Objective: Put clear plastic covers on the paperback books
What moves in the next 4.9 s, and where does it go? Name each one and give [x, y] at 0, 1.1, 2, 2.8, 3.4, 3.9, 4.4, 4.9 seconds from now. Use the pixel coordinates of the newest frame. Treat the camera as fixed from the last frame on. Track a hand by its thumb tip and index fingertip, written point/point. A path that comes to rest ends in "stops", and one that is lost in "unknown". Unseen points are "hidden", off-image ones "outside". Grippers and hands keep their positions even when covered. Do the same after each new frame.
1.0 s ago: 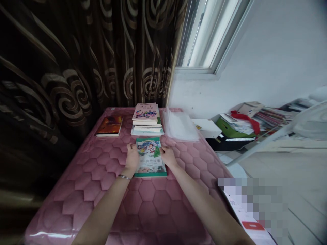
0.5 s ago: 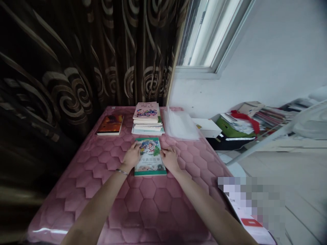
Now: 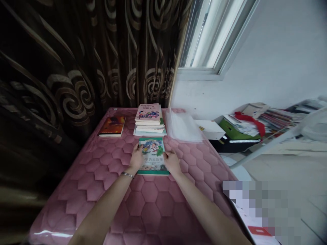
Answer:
left hand: [139, 154]/[143, 145] [143, 163]/[148, 153] [147, 174]/[148, 173] [140, 175]/[142, 177] [139, 162]/[137, 160] unknown
right hand: [165, 153]/[162, 154] [160, 161]/[157, 152] [148, 174]/[147, 173] [171, 174]/[169, 176] [164, 162]/[161, 158] [158, 152]/[158, 147] [167, 160]/[166, 156] [167, 161]/[164, 156]

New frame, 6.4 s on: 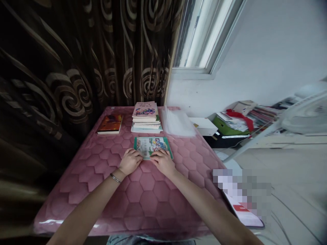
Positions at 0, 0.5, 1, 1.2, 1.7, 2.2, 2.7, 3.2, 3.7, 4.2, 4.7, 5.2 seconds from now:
left hand: [142, 159]/[142, 161] [134, 159]/[135, 160] [134, 159]/[134, 161] [141, 162]/[140, 161] [155, 160]/[157, 159] [135, 150]/[140, 150] [135, 149]/[141, 148] [140, 154]/[141, 152] [145, 165]/[148, 165] [142, 164]/[142, 165] [138, 165]/[139, 166] [142, 153]/[139, 154]
right hand: [151, 159]/[150, 160] [171, 159]/[167, 159] [173, 160]/[167, 159] [171, 156]/[166, 153] [158, 140]/[155, 137] [158, 153]/[160, 156] [159, 152]/[162, 153] [159, 152]/[162, 152] [154, 162]/[154, 161] [157, 164]/[157, 165] [163, 165]/[161, 166] [159, 159]/[159, 161]

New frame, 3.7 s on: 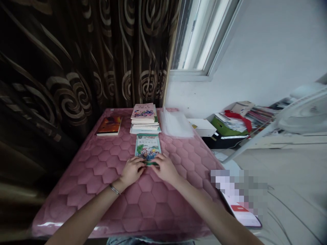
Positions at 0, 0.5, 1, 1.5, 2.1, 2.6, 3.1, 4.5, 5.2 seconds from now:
left hand: [144, 167]/[146, 166] [140, 166]/[140, 167] [137, 167]/[137, 168] [141, 155]/[138, 156] [138, 141]/[139, 140] [139, 140]/[142, 137] [146, 158]/[146, 159] [132, 159]/[132, 161] [130, 155]/[129, 156]
right hand: [153, 163]/[152, 163] [155, 165]/[155, 167] [161, 166]/[160, 167] [157, 160]/[157, 162] [156, 164]/[152, 161] [159, 158]/[154, 157] [154, 161]/[151, 158] [168, 156]/[166, 159] [165, 148]/[166, 150]

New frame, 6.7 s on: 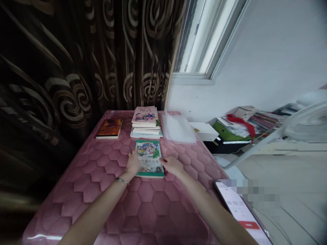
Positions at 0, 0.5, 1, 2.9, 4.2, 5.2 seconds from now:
green paperback book: [149, 157] [149, 157] [147, 155] [152, 154] [150, 160] [110, 126]
right hand: [160, 160]/[162, 167] [160, 158]/[163, 166] [156, 157]/[156, 162] [163, 154]/[162, 157] [161, 159]/[159, 162] [118, 127]/[118, 130]

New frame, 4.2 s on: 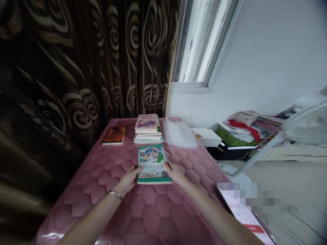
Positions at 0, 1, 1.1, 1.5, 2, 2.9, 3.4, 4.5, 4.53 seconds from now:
green paperback book: [153, 163] [116, 133] stops
left hand: [145, 166]/[143, 165] [106, 138]/[107, 135] [104, 140]/[107, 137] [106, 145]/[106, 140] [105, 145]/[105, 140] [105, 145]/[105, 140] [105, 145]/[105, 140] [104, 148]/[104, 141] [108, 148]/[108, 143]
right hand: [163, 162]/[161, 165] [122, 133]/[122, 136] [122, 134]/[123, 137] [122, 136]/[123, 139] [122, 139]/[123, 138] [122, 139]/[123, 138] [122, 138]/[123, 137] [133, 156]/[129, 152] [137, 158]/[132, 154]

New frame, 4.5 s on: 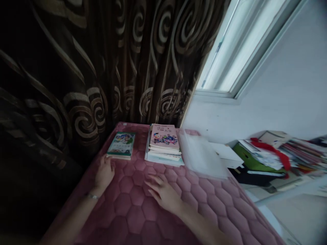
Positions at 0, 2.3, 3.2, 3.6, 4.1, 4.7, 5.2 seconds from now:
clear plastic book cover: hidden [179, 231] [184, 222] [184, 222] [188, 232] stops
right hand: [150, 188]/[144, 181] outside [210, 220]/[200, 210] [211, 221]/[201, 211] [178, 157]/[175, 148] [172, 150]/[171, 148] [174, 144]/[173, 143]

